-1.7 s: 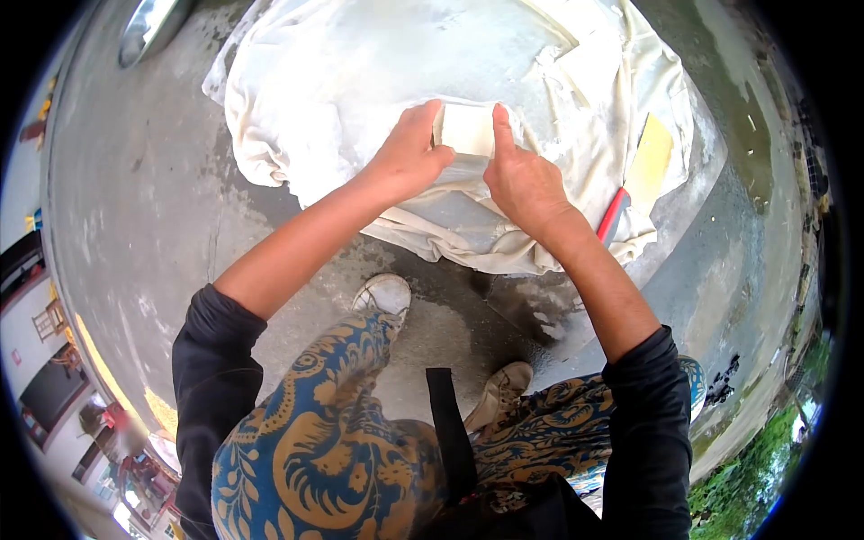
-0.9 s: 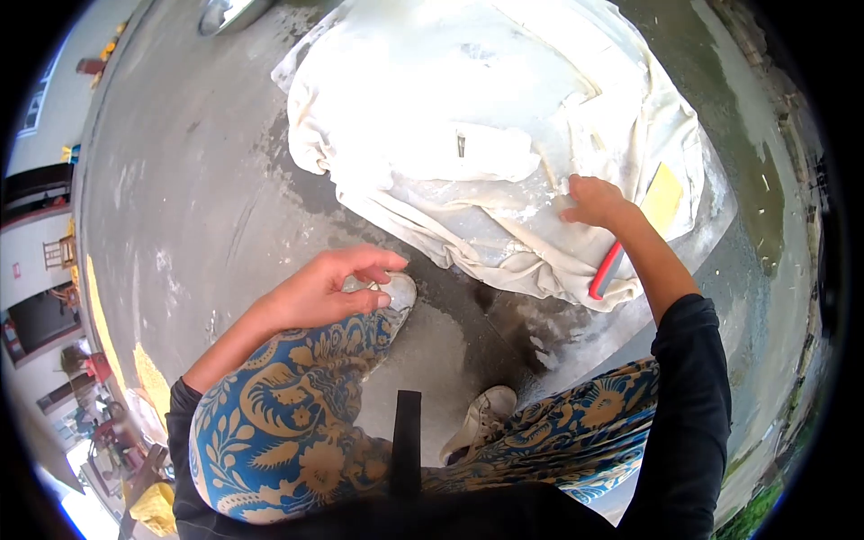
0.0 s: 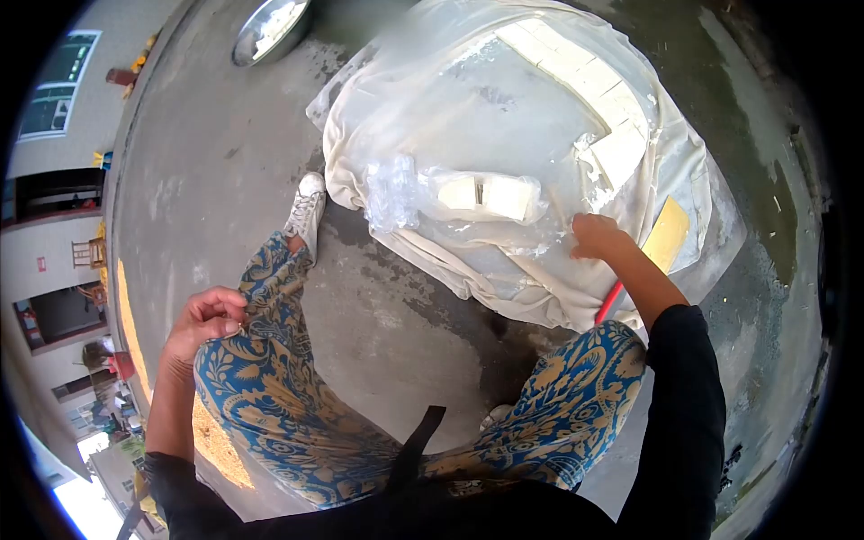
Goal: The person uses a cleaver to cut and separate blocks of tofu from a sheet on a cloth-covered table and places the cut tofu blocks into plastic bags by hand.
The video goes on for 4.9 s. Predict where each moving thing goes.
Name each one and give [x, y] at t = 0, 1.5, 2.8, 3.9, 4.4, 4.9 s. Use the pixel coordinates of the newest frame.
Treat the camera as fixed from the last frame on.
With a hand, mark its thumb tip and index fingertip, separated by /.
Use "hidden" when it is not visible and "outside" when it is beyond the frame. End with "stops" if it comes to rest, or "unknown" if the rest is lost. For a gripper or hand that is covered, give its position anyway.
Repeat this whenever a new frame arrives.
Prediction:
thin clear plastic bag: [391, 192] [492, 112] [507, 60] [520, 61] [522, 76] [513, 82]
left hand: [232, 323]/[240, 297] [468, 92]/[467, 99] [511, 3]/[503, 16] [496, 40]/[506, 44] [491, 22]/[499, 27] [494, 52]/[495, 56]
right hand: [575, 260]/[580, 233] [493, 105]/[537, 130] [554, 76]/[578, 93] [507, 23]/[536, 49] [548, 124]/[561, 122] [537, 117]/[556, 103]

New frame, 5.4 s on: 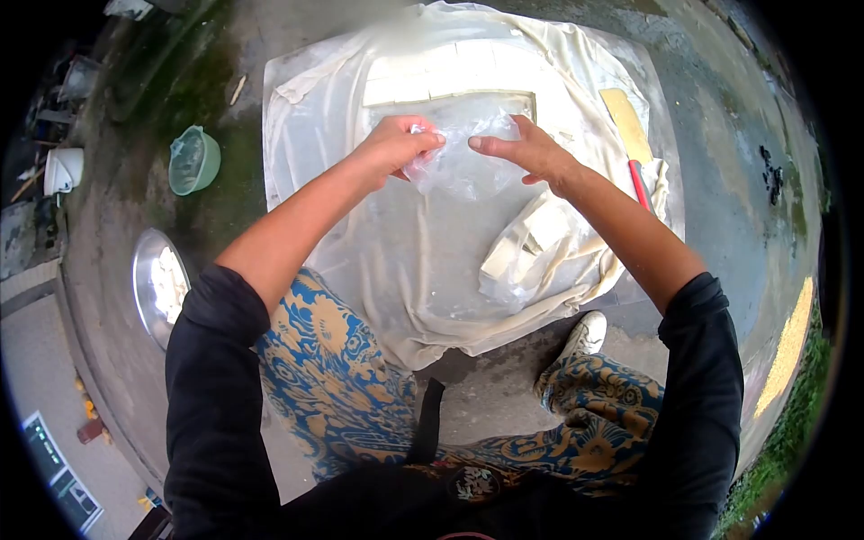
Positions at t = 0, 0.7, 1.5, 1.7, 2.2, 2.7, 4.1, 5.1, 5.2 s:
cleaver with gold blade and red-grey handle: [629, 135] [629, 135] [629, 135] [629, 135] [628, 138] [629, 138] [609, 159] [618, 157] [622, 163]
thin clear plastic bag: [462, 155] [446, 191] [463, 190] [466, 189] [473, 190] [473, 187] [427, 164] [406, 180] [406, 180]
large white cloth: [459, 192] [459, 192] [459, 192] [459, 192] [459, 192] [459, 192] [459, 192] [498, 166] [499, 165]
left hand: [445, 137]/[440, 139] [448, 174]/[441, 173] [444, 176]/[437, 179] [440, 182]/[434, 185] [448, 192]/[434, 189] [442, 175]/[438, 167] [411, 168]/[420, 159] [582, 199]/[589, 191] [584, 205]/[590, 196]
right hand: [477, 139]/[516, 123] [497, 198]/[467, 193] [518, 212]/[496, 189] [534, 176]/[512, 156] [639, 190]/[656, 177] [637, 203]/[646, 187] [649, 223]/[640, 209] [662, 219]/[653, 205] [663, 230]/[654, 215]

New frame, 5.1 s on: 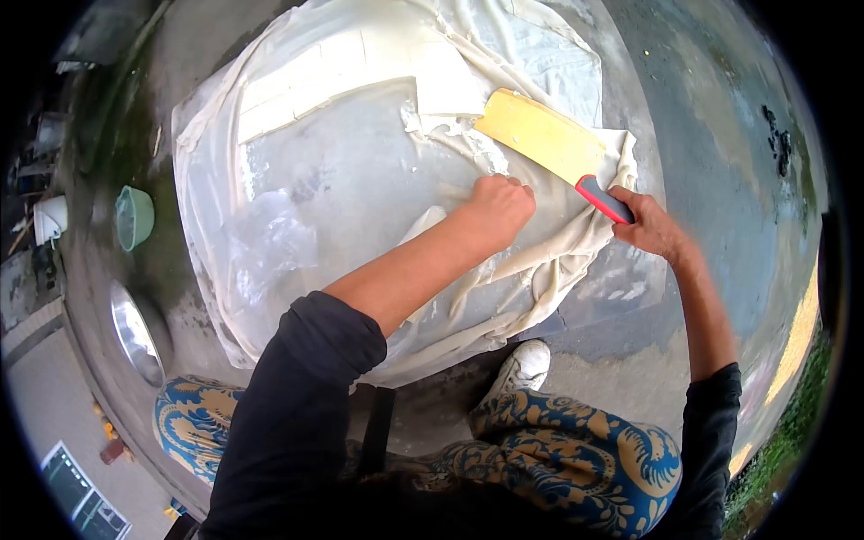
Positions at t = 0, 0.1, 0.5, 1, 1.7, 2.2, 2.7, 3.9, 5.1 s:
cleaver with gold blade and red-grey handle: [551, 146] [558, 153] [569, 152] [544, 178] [515, 186] [500, 186] [490, 189] [480, 152] [491, 105]
white slab of tofu blocks: [448, 81] [448, 81] [448, 81] [448, 81] [448, 81] [448, 81] [448, 81] [448, 81] [448, 60]
left hand: [500, 212]/[513, 197] [503, 220]/[513, 204] [533, 249]/[540, 227] [538, 242]/[540, 226] [515, 261]/[520, 246] [498, 286]/[501, 261] [493, 290]/[494, 260] [496, 293]/[497, 270] [494, 291]/[497, 271]
right hand: [620, 231]/[608, 208] [621, 244]/[610, 221] [620, 251]/[611, 227] [603, 273]/[593, 245] [554, 286]/[555, 261] [519, 280]/[517, 275] [495, 282]/[498, 282] [486, 226]/[490, 227] [506, 162]/[515, 167]

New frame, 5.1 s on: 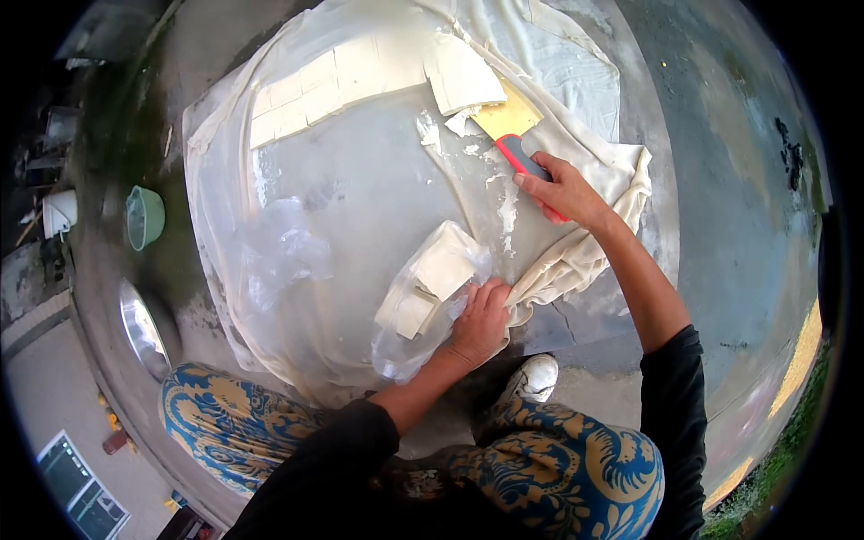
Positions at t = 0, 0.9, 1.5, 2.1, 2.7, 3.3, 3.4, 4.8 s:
cleaver with gold blade and red-grey handle: [505, 121] [507, 152] [400, 281] [340, 275] [300, 270] [268, 263] [266, 264] [199, 250]
thin clear plastic bag: [282, 248] [282, 248] [282, 248] [271, 248] [259, 260] [242, 275] [243, 278] [239, 283]
white slab of tofu blocks: [463, 74] [419, 99] [331, 281] [280, 287] [257, 274] [251, 286] [252, 290] [228, 276]
large white cloth: [398, 192] [381, 223] stops
left hand: [502, 308]/[506, 288] [341, 399]/[350, 387] [258, 304]/[259, 298] [227, 288]/[239, 282] [223, 299]/[234, 299] [201, 305]/[209, 302] [206, 308]/[214, 307] [208, 320]/[219, 318]
right hand: [519, 179]/[527, 184] [537, 249]/[546, 232] [464, 357]/[462, 320] [390, 333]/[393, 304] [331, 335]/[338, 311] [290, 292]/[296, 270] [286, 287]/[288, 266] [174, 275]/[179, 239]

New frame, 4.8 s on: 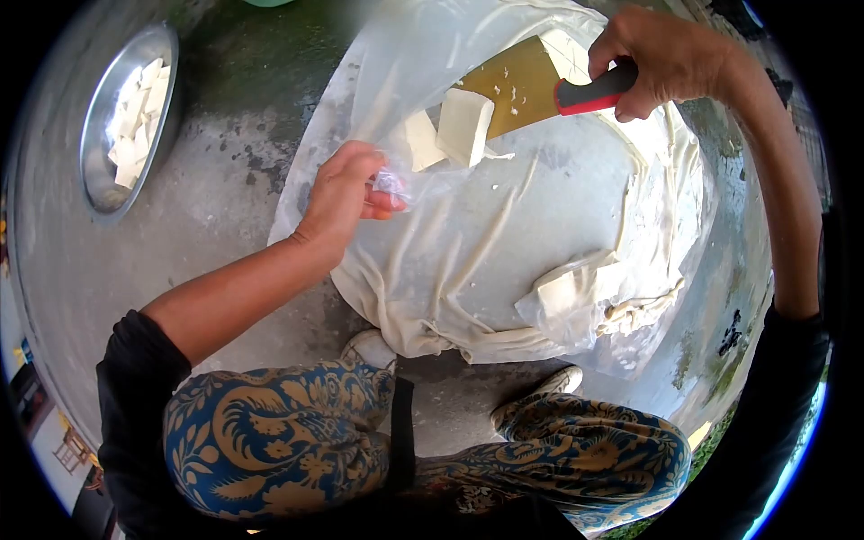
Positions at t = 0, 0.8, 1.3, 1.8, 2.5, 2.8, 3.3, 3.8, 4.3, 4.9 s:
cleaver with gold blade and red-grey handle: [517, 89] [539, 152] [485, 130] [503, 115] [599, 186] [596, 174] stops
thin clear plastic bag: [409, 146] [411, 145] [390, 153] [398, 156] [422, 155] [428, 155] [413, 146] [394, 174] [405, 147] [475, 130]
white slab of tofu blocks: [451, 132] [445, 150] [405, 138] [404, 144] [410, 138] [410, 138] [410, 138] [407, 138] [404, 139] [434, 127]
small tofu scrap: [497, 154] [497, 154] [497, 154] [497, 154] [497, 154] [497, 154] [492, 152] [387, 148] hidden hidden
left hand: [380, 155]/[386, 165] [373, 157]/[379, 164] [366, 160]/[371, 163] [368, 155]/[368, 159] [395, 174]/[385, 179] [400, 176]/[395, 180] [370, 174]/[366, 179] [366, 174]/[364, 178] [371, 171]/[368, 173] [388, 120]/[388, 117]
right hand: [631, 128]/[615, 97] [629, 212]/[617, 180] [576, 185]/[566, 156] [608, 175]/[612, 154] [640, 257]/[643, 241] [612, 212]/[612, 194] [499, 156]/[491, 144] [409, 131]/[402, 132] [441, 103]/[457, 99] [557, 78]/[545, 69]

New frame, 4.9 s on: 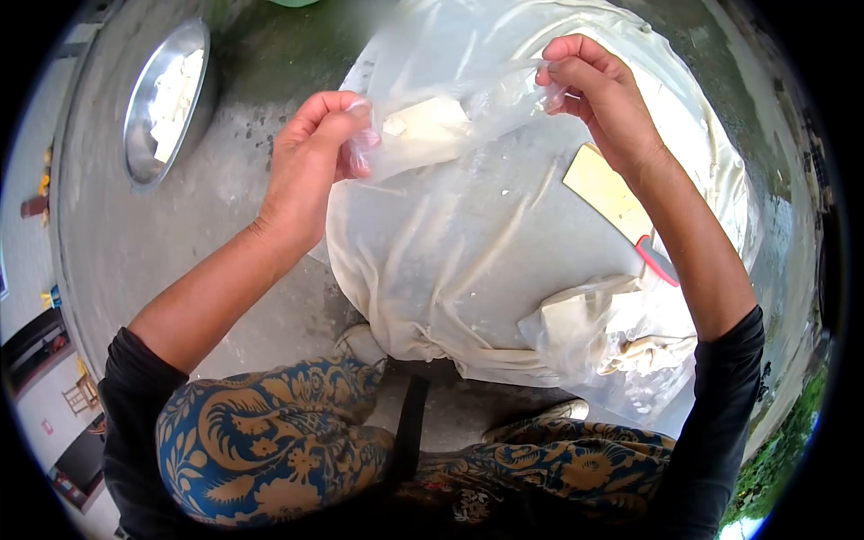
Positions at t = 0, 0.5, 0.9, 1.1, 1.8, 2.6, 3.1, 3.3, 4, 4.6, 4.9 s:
cleaver with gold blade and red-grey handle: [614, 202] [614, 202] [619, 205] [620, 205] [704, 257] [690, 246] [684, 243] [683, 234] [687, 224] stops
thin clear plastic bag: [445, 124] [509, 144] [501, 136] [504, 145] [497, 130] stops
white slab of tofu blocks: [427, 124] [485, 142] [492, 140] [504, 150] [506, 143] [508, 136] stops
large white cloth: [527, 205] [527, 205] [527, 205] [527, 205] [527, 205] [546, 185] stops
left hand: [362, 115]/[367, 113] [457, 133]/[456, 141] [459, 118]/[445, 97] [479, 75]/[456, 44] [689, 227]/[697, 203] [647, 268]/[649, 263] [647, 276]/[648, 274] stops
right hand: [556, 69]/[544, 60] [616, 130]/[611, 125] [663, 286]/[671, 265] [658, 278]/[665, 255] [689, 341]/[691, 324] [680, 327]/[683, 310] [672, 322]/[675, 306] [671, 313]/[674, 296] [679, 295]/[682, 277] [677, 288]/[679, 273] [679, 287]/[682, 271]

